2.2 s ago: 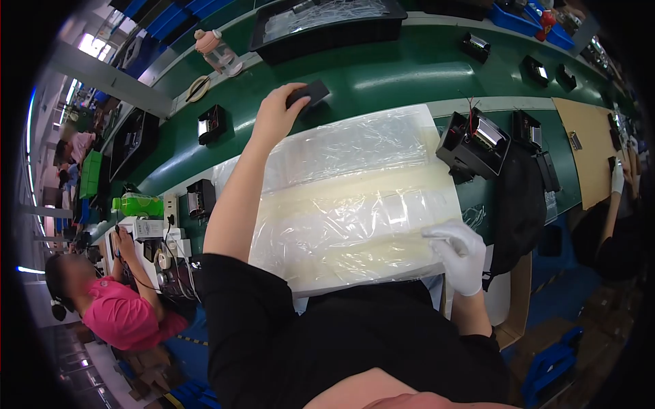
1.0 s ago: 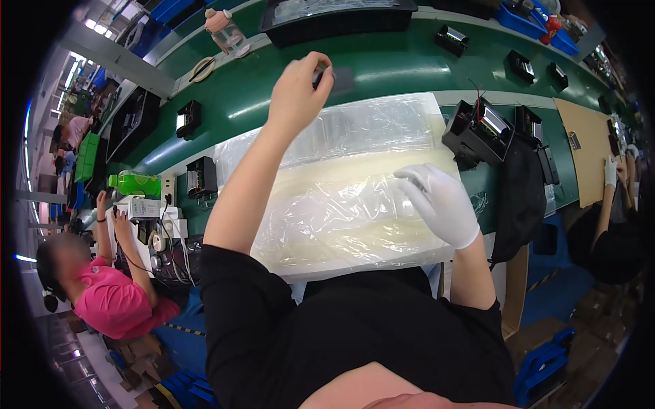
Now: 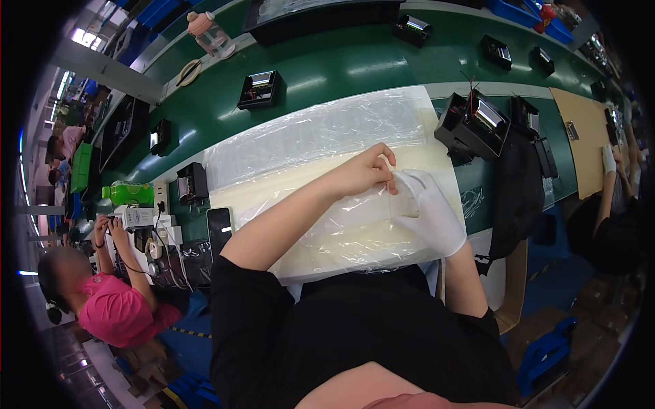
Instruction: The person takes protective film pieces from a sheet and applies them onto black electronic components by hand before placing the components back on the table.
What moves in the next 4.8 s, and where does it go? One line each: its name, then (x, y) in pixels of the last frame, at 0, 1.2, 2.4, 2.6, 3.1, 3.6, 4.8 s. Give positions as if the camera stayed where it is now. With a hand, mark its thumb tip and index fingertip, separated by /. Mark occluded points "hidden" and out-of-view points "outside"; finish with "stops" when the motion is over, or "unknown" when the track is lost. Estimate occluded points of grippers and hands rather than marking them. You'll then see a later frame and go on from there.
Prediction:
black electronic component: (413, 30) (413, 30) (413, 30) (413, 30) (311, 48) (343, 106) (268, 77)
left hand: (392, 175)/(395, 165) (498, 352)/(496, 345) (411, 297)/(438, 233) (379, 162)/(386, 138) (305, 71)/(304, 58) (321, 69)/(329, 86) (350, 102)/(348, 86)
right hand: (404, 217)/(397, 179) (467, 223)/(476, 215) (445, 219)/(451, 210) (444, 217)/(448, 208) (461, 209)/(462, 198) (449, 182)/(446, 175) (423, 208)/(417, 198)

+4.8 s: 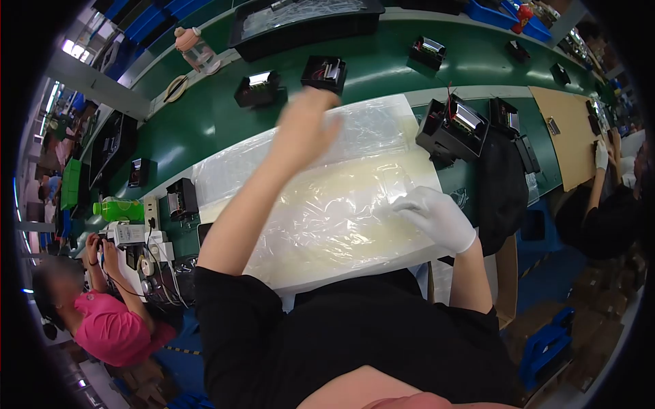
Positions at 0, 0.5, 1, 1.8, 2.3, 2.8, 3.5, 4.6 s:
black electronic component: (323, 75) (323, 75) (323, 75) (323, 75) (323, 75) (323, 75) (323, 75) (287, 191)
crinkled clear plastic sheet: (333, 217) (333, 217) (343, 227) (346, 228) (343, 227) (334, 234) (300, 226) (300, 226)
left hand: (333, 114)/(331, 99) (396, 180)/(388, 180) (396, 180)/(388, 189) (393, 178)/(388, 185) (379, 178)/(373, 177) (378, 189)/(373, 184) (229, 107)/(225, 102) (266, 127)/(269, 149)
right hand: (408, 212)/(402, 202) (411, 201)/(415, 177) (402, 209)/(408, 183) (403, 203)/(407, 181) (421, 192)/(422, 180) (435, 192)/(436, 182) (466, 177)/(474, 159) (327, 186)/(319, 168)

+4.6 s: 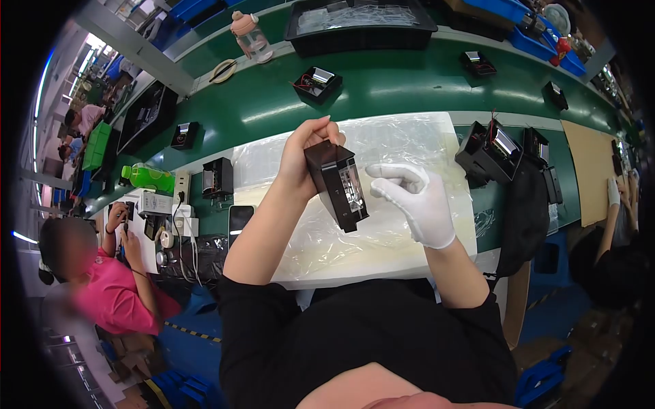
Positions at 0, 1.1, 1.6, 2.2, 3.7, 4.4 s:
black electronic component: (338, 184) (365, 176) (223, 124) stops
black electronic component: (317, 85) (317, 85) (317, 85) (200, 146) (211, 166) (211, 166)
black electronic component: (477, 64) (477, 64) (477, 64) (477, 64) (477, 64) (337, 62)
crinkled clear plastic sheet: (333, 235) (333, 235) (333, 235) (333, 235) (229, 305) hidden
left hand: (327, 121)/(329, 141) (341, 123)/(351, 136) (296, 87)/(295, 79) (218, 157)/(214, 149) (260, 312)/(250, 308) (208, 294)/(220, 292)
right hand: (381, 185)/(375, 167) (379, 195)/(385, 167) (426, 204)/(431, 172) (452, 207)/(469, 177) (349, 258)/(335, 243) (352, 77)/(348, 70)

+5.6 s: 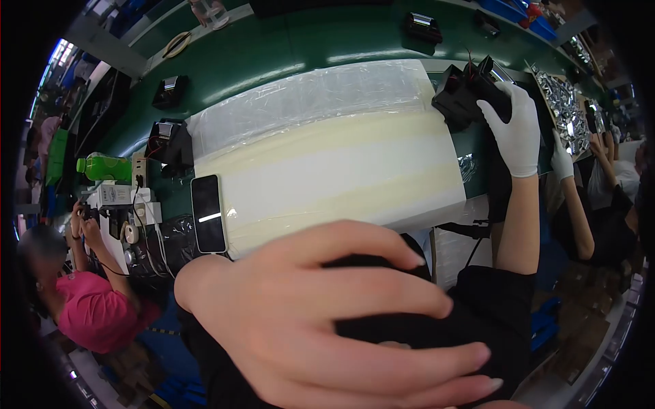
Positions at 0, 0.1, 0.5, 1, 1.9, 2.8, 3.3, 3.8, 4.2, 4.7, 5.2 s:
black electronic component: (422, 29) (422, 29) (422, 29) (383, 25) (473, 166) stops
strip of clear film pieces: hidden hidden (316, 107) (316, 107) (329, 116) (315, 182) (332, 183) (331, 187) (322, 182) (324, 177) (318, 177)
left hand: (421, 352)/(480, 368) (345, 302)/(412, 338) (296, 105)/(289, 79) (298, 107)/(292, 81) (313, 147)/(303, 107) (268, 179)/(258, 163) (329, 210)/(328, 180) (283, 189)/(276, 169) (241, 189)/(229, 171) (353, 218)/(349, 183) (343, 219)/(342, 187)
right hand: (495, 103)/(502, 86) (500, 102)/(509, 84) (398, 40)/(391, 19) (389, 41)/(382, 34) (419, 180)/(418, 149) (366, 157)/(360, 148) (360, 157)/(359, 150) (340, 163)/(340, 159) (354, 155)/(353, 151) (336, 156)/(334, 153) (330, 169)/(330, 166)

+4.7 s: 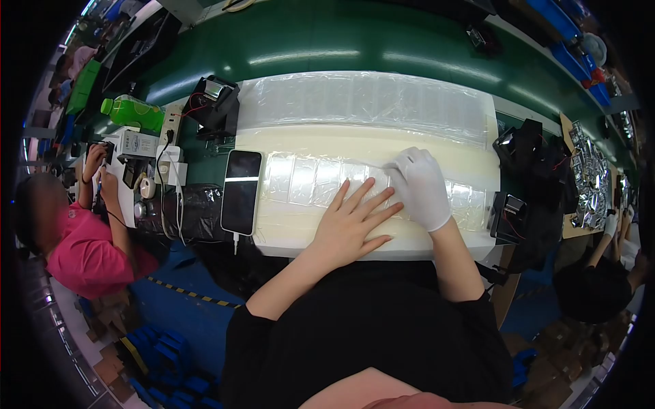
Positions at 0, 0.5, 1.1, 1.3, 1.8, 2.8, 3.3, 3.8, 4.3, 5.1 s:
strip of clear film pieces: (374, 186) (368, 185) (365, 189) (367, 188) (377, 185) (378, 193) (375, 194) (370, 195) (366, 198) (375, 192)
left hand: (394, 238)/(401, 202) (384, 236)/(392, 204) (353, 223)/(343, 187) (342, 220)/(322, 184) (322, 224)/(300, 190) (300, 229)/(292, 201) (291, 220)/(279, 202) (273, 192)/(261, 181) (262, 214)/(253, 208) (282, 224)/(267, 207)
right hand: (395, 172)/(393, 167) (387, 185)/(387, 180) (357, 189)/(361, 181) (348, 176)/(354, 173) (320, 186)/(324, 180) (298, 200)/(299, 195) (297, 199)/(294, 189) (317, 165)/(316, 163) (280, 180)/(298, 179) (307, 215)/(302, 194)

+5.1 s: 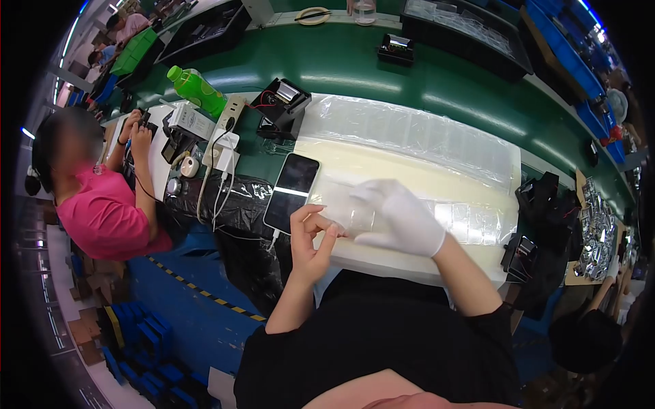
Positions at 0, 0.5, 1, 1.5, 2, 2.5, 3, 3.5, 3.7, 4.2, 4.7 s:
black electronic component: (396, 49) (396, 49) (396, 49) (396, 49) (396, 49) (396, 49) (396, 49) (297, 31) (327, 34) (501, 167) (511, 198)
clear film piece: hidden hidden hidden hidden hidden (393, 201) (446, 229) (442, 223) (438, 223) (488, 195) (490, 206)
left hand: (337, 227)/(327, 209) (314, 184)/(303, 180) (326, 189)/(318, 202) (332, 174)/(338, 185) (359, 172)/(358, 198) (374, 172)/(374, 197) (301, 106)/(311, 114) (295, 46)/(288, 41) (318, 42)/(312, 39) (463, 109)/(437, 123) (484, 140)/(460, 152)
right hand: (362, 223)/(362, 203) (353, 233)/(357, 220) (358, 244)/(365, 230) (372, 237)/(381, 233) (393, 212)/(399, 172) (393, 220)/(392, 195) (461, 220)/(467, 211) (440, 226)/(435, 224) (437, 226)/(431, 223) (489, 183)/(488, 180) (491, 198)/(490, 200)

